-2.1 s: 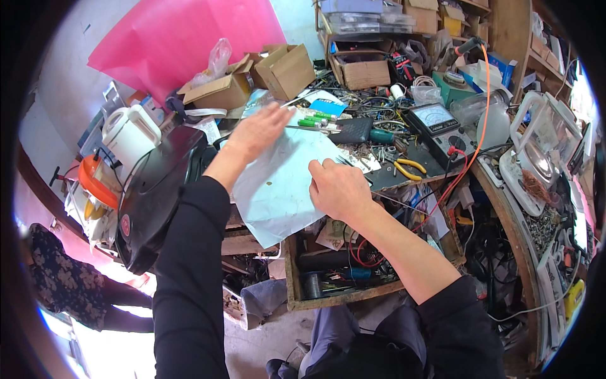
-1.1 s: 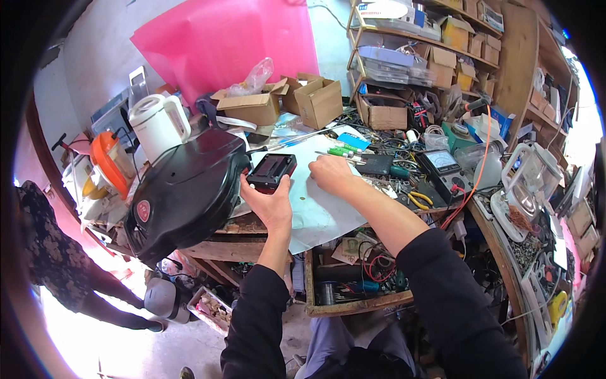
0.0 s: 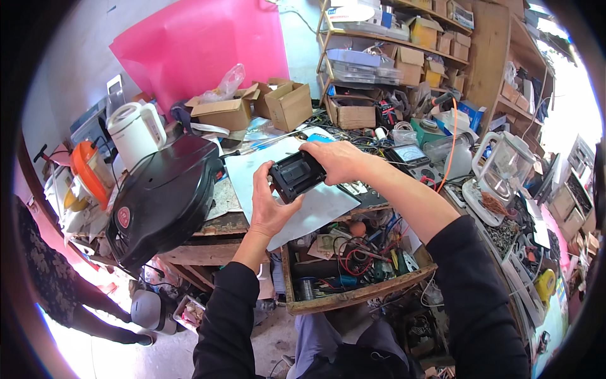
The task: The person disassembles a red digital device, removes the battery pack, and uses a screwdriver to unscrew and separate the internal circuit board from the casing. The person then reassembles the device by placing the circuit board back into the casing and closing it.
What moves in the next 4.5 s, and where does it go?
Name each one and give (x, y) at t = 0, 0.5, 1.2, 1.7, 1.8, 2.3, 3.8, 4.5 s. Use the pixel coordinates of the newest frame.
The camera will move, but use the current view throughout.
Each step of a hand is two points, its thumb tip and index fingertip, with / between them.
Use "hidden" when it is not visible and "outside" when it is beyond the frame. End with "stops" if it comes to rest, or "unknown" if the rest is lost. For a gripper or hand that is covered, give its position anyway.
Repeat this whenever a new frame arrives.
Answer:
red and black digital device: (296, 176) (309, 177) (312, 184) (314, 186) (314, 186) (314, 181) (316, 193) (315, 196)
long thin screwdriver: hidden hidden (407, 188) (417, 197) (417, 196) hidden (368, 154) (342, 152)
black plastic back cover: (296, 174) (309, 177) (312, 184) (314, 186) (314, 186) (314, 181) (316, 192) (316, 195)
left hand: (302, 198)/(271, 160) (307, 201)/(279, 160) (310, 208)/(285, 165) (310, 210)/(288, 164) (310, 210)/(288, 165) (307, 206)/(286, 166) (312, 217)/(298, 174) (310, 219)/(296, 179)
right hand: (330, 177)/(306, 149) (344, 176)/(325, 146) (343, 184)/(326, 155) (340, 191)/(327, 157) (340, 191)/(327, 157) (338, 194)/(331, 150) (382, 87)/(384, 119) (336, 103)/(349, 106)

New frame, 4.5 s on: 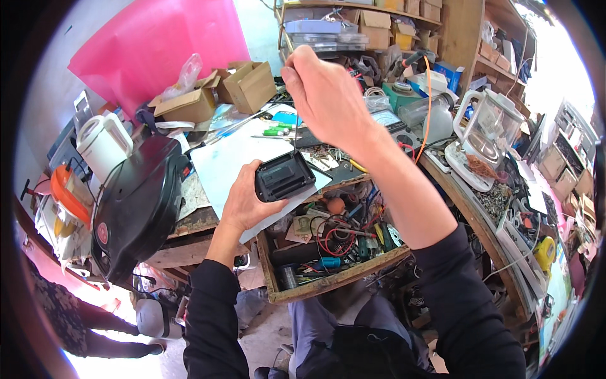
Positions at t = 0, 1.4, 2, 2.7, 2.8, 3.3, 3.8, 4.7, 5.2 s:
red and black digital device: (284, 177) (282, 179) (280, 180) (280, 179) (279, 177) (271, 170) (270, 169) (265, 168) (265, 169)
long thin screwdriver: (296, 128) (289, 114) (287, 117) (287, 114) (286, 113) (280, 107) (278, 121) (310, 118) (327, 158)
black plastic back cover: (284, 176) (281, 175) (279, 176) (279, 176) (278, 173) (271, 168) (270, 168) (265, 168) (265, 169)
left hand: (282, 203)/(261, 163) (285, 196)/(259, 162) (279, 196)/(260, 166) (280, 196)/(261, 165) (280, 194)/(260, 162) (275, 190)/(250, 152) (271, 193)/(248, 151) (261, 193)/(245, 152) (261, 194)/(247, 151)
right hand: (281, 75)/(298, 75) (286, 74)/(286, 74) (284, 76)/(284, 72) (274, 78)/(282, 76) (272, 72)/(282, 75) (272, 70)/(274, 66) (278, 87)/(277, 89) (321, 91)/(317, 75) (338, 152)/(343, 140)

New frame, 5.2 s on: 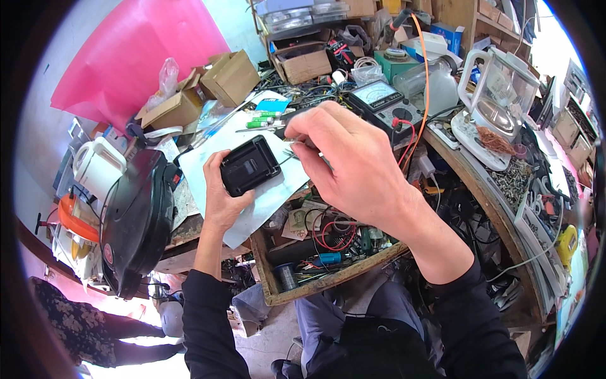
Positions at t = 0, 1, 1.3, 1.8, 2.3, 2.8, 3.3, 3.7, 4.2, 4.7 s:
long thin screwdriver: (288, 158) (285, 170) (277, 173) (285, 166) (274, 168) (270, 168) (267, 169) (268, 165) (275, 166) (284, 164)
right hand: (302, 147)/(304, 133) (305, 176)/(306, 167) (298, 181)/(317, 175) (307, 180)/(314, 168) (315, 174)/(308, 162) (295, 163)/(287, 148) (293, 160)/(294, 146) (287, 161)/(290, 144) (316, 168)/(301, 151) (318, 170)/(309, 157)

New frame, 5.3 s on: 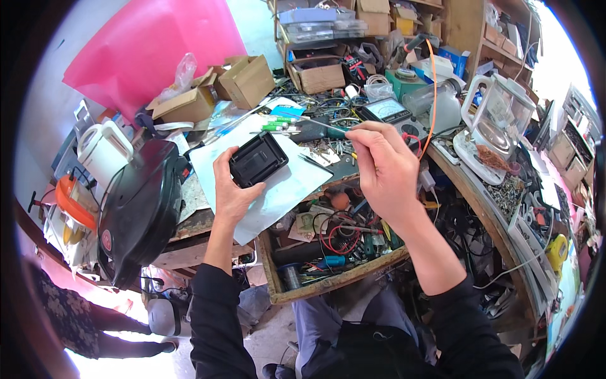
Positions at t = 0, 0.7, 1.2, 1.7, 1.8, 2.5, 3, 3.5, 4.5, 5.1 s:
red and black digital device: (258, 160) (228, 140) (245, 138) (232, 133) (234, 134) (223, 151) (254, 164) (255, 164) (254, 166) (248, 169)
long thin screwdriver: (331, 127) (325, 133) (327, 135) (323, 134) (323, 134) (321, 133) (334, 126) (314, 143) (292, 127) hidden
black plastic back cover: (258, 160) (228, 140) hidden hidden hidden (223, 151) (254, 164) (255, 164) (254, 166) (248, 169)
left hand: (261, 185)/(234, 148) (232, 161)/(208, 130) (233, 152)/(251, 137) (221, 149)/(240, 133) (225, 152)/(243, 137) (227, 172)/(200, 142) (260, 192)/(235, 154) stops
right hand: (358, 144)/(353, 134) (342, 146)/(339, 136) (341, 147)/(340, 140) (339, 147)/(338, 141) (340, 148)/(339, 141) (342, 144)/(341, 139) (355, 132)/(362, 122) (340, 146)/(353, 126) (292, 128)/(307, 121) (268, 120)/(265, 101)

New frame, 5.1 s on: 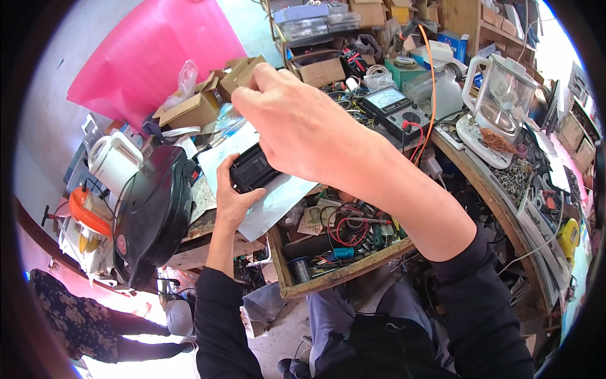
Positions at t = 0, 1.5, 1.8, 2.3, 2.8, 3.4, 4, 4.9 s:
red and black digital device: (252, 170) (229, 131) (243, 131) (214, 119) (253, 162) (267, 170) (270, 172) (273, 168)
long thin screwdriver: hidden (319, 107) (322, 113) (323, 110) (336, 103) (314, 117) stops
black plastic back cover: (252, 170) (230, 133) (235, 139) (244, 150) (253, 162) (267, 170) (270, 172) (272, 166)
left hand: (261, 192)/(236, 154) (218, 146)/(229, 124) (232, 146)/(249, 134) (208, 138)/(220, 113) (263, 186)/(233, 157) (274, 198)/(239, 148) (275, 197)/(234, 145) (279, 196)/(246, 153)
right hand: (259, 123)/(255, 105) (334, 143)/(328, 134) (332, 143)/(327, 137) (335, 143)/(329, 133) (342, 138)/(341, 122) (288, 182)/(269, 138) stops

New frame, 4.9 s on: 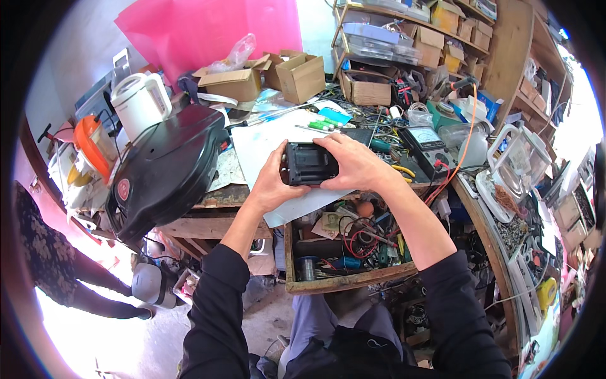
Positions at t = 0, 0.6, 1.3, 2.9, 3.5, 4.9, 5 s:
red and black digital device: (311, 164) (311, 174) (311, 167) (305, 152) (301, 153) (311, 154) (310, 153)
black plastic back cover: (311, 162) (313, 155) (314, 146) (324, 166) (323, 169) (331, 174) (331, 174)
left hand: (307, 192)/(286, 141) (308, 188)/(282, 143) (309, 181)/(280, 141) (303, 176)/(280, 128) (297, 179)/(284, 133) (305, 182)/(289, 135) (305, 181)/(289, 135)
right hand: (324, 185)/(318, 139) (322, 170)/(320, 138) (329, 146)/(322, 140) (343, 160)/(337, 148) (347, 156)/(338, 152) (314, 138)/(309, 134) (316, 138)/(311, 134)

